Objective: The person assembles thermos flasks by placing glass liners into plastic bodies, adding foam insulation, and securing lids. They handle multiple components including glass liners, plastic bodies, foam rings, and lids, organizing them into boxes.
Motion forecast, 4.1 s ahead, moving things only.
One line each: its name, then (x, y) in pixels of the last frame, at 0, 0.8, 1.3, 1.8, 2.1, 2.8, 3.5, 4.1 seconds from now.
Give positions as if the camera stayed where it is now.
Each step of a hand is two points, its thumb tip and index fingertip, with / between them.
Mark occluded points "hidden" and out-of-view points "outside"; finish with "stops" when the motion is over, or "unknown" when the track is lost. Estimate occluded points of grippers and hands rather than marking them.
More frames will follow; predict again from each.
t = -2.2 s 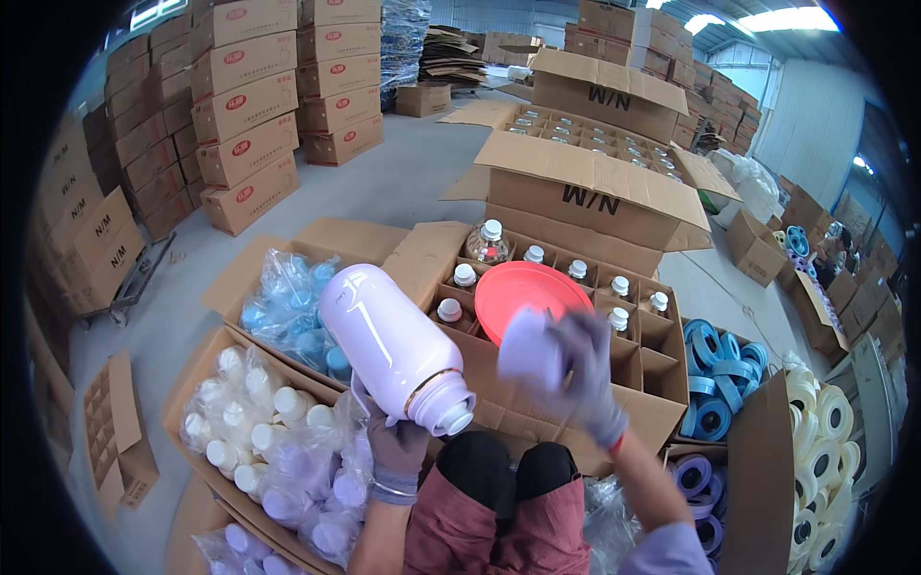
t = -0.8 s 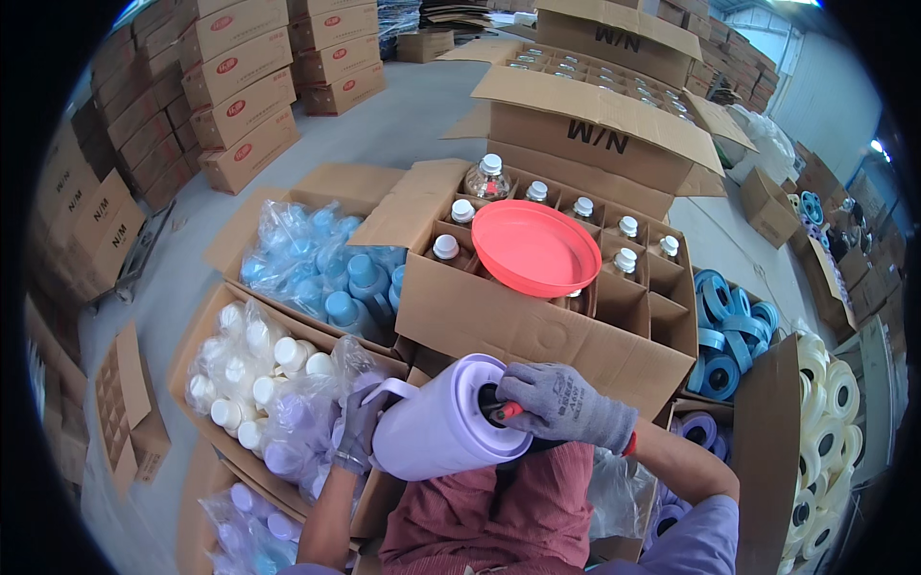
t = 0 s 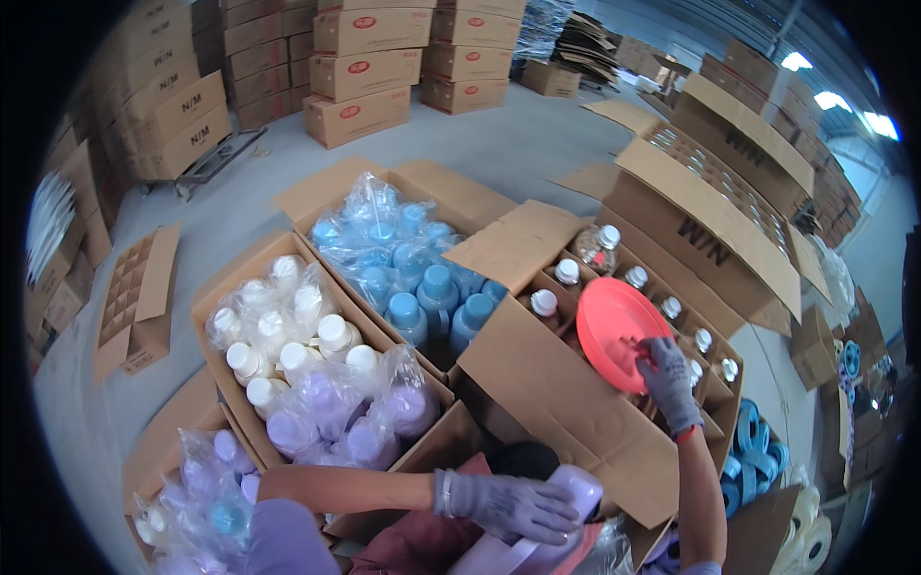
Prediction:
purple thermos body: (515, 546) (518, 528) (518, 528) (518, 528) (518, 528) (363, 556) (432, 318) (438, 338)
purple cup lid: (574, 490) (552, 495) (552, 495) (552, 495) (552, 495) (271, 555) (435, 279) (440, 334)
clear plastic bag: (396, 377) (418, 228) (458, 309) (548, 412) (499, 503) (348, 561) (428, 305) (441, 325)
left hand: (527, 546)/(561, 539) (382, 223)/(398, 209) (444, 394)/(416, 317) (485, 468)/(498, 451) outside (352, 563)/(356, 545) (412, 324)/(414, 312) (413, 318)/(400, 295)
right hand: (640, 360)/(645, 348) (589, 401)/(595, 367) (499, 342)/(496, 346) (595, 472)/(605, 453) outside/(532, 567) (454, 559)/(450, 543) (494, 458)/(487, 439) (482, 453)/(475, 433)

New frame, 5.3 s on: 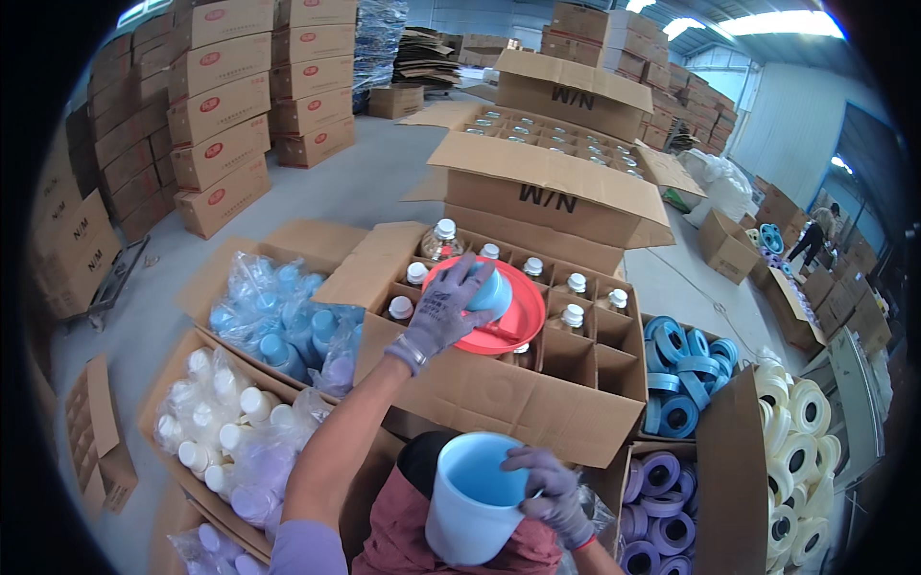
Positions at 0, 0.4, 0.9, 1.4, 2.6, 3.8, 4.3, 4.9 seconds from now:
blue thermos body: (476, 497) (487, 520) (496, 484) (496, 484) (418, 515) (462, 474) (473, 524) (472, 523)
silver glass liner with white stopper: (570, 321) (570, 321) (585, 306) (601, 376) (488, 512) (559, 497) (490, 494) (481, 491)
left hand: (486, 316)/(483, 267) (476, 482)/(495, 479) (500, 414)/(514, 403) (495, 366)/(520, 371) (419, 514)/(420, 498) (416, 451)/(409, 445) (495, 507)/(468, 486) (499, 504)/(461, 486)
right hand: (516, 505)/(538, 497) (564, 349)/(570, 336) (586, 286)/(598, 261) (651, 387)/(669, 362) (474, 544)/(473, 467) (511, 523)/(555, 463) (630, 483)/(632, 477) (674, 411)/(704, 387)

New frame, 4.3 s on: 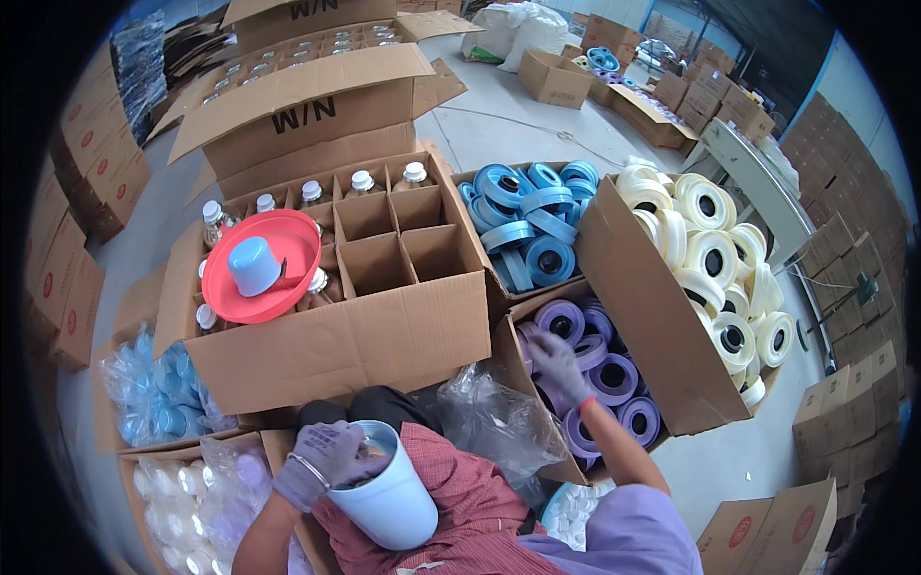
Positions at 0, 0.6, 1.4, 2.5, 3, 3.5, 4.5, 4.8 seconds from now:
blue thermos body: (380, 489) (377, 489) (373, 501) (366, 510) (359, 517) (435, 522) (381, 472) (377, 474)
blue base ring with black center: hidden (551, 247) (408, 292) (365, 450) (360, 459) (514, 482) (477, 427) (464, 417)
left hand: (388, 461)/(356, 451) (387, 457)/(351, 453) (408, 383)/(392, 315) (360, 507)/(359, 450) (351, 462)/(347, 435) (390, 500)/(392, 479) (375, 491)/(383, 470) (344, 472)/(348, 453)
right hand: (526, 353)/(527, 344) (540, 254)/(560, 216) (463, 288)/(448, 287) (383, 423)/(366, 410) (392, 461)/(367, 438) (494, 446)/(483, 431) (464, 370)/(435, 387) (450, 375)/(424, 370)

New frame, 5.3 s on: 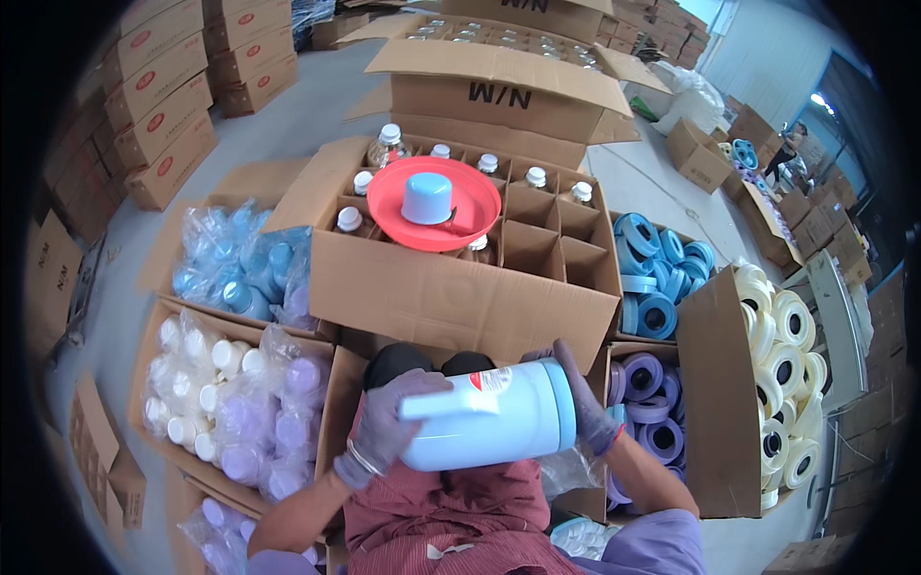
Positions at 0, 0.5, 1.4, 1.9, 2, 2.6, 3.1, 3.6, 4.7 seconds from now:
blue thermos body: (479, 417) (472, 404) (462, 474) (432, 480) (431, 484) (441, 454) (418, 458) hidden (431, 451)
blue base ring with black center: (560, 404) (549, 381) (500, 442) (463, 463) (460, 474) (453, 390) (435, 402) hidden (444, 408)
left hand: (432, 413)/(450, 396) (419, 393)/(429, 383) (460, 504)/(433, 457) (424, 531)/(422, 453) (430, 536)/(420, 454) (429, 458)/(417, 441) (429, 411)/(439, 398) (425, 420)/(448, 404) (389, 444)/(388, 421)
right hand: (559, 342)/(525, 349) (540, 340)/(521, 331) (490, 460)/(461, 422) (484, 522)/(427, 482) (474, 526)/(419, 484) (473, 331)/(443, 343) (445, 429)/(414, 363) (433, 454)/(395, 408) (463, 314)/(449, 282)

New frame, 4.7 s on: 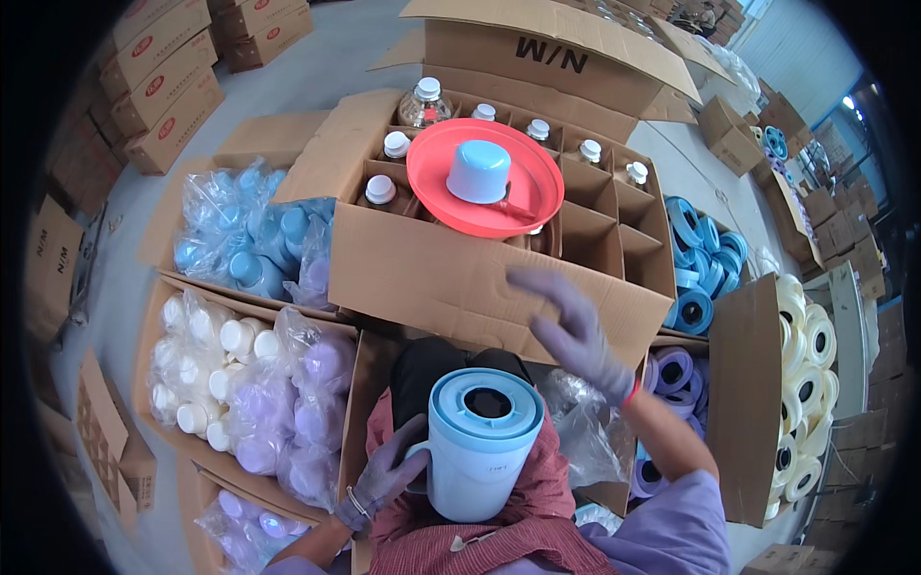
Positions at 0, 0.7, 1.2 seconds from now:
blue thermos body: (476, 460) (352, 347) (472, 440)
blue cup lid: (478, 170) (488, 364) (502, 325)
blue base ring with black center: (486, 405) (277, 340) hidden
left hand: (427, 446)/(424, 416) (323, 382)/(336, 414) (437, 408)/(425, 352)
right hand: (529, 318)/(513, 277) (490, 382)/(529, 313) (499, 301)/(478, 304)

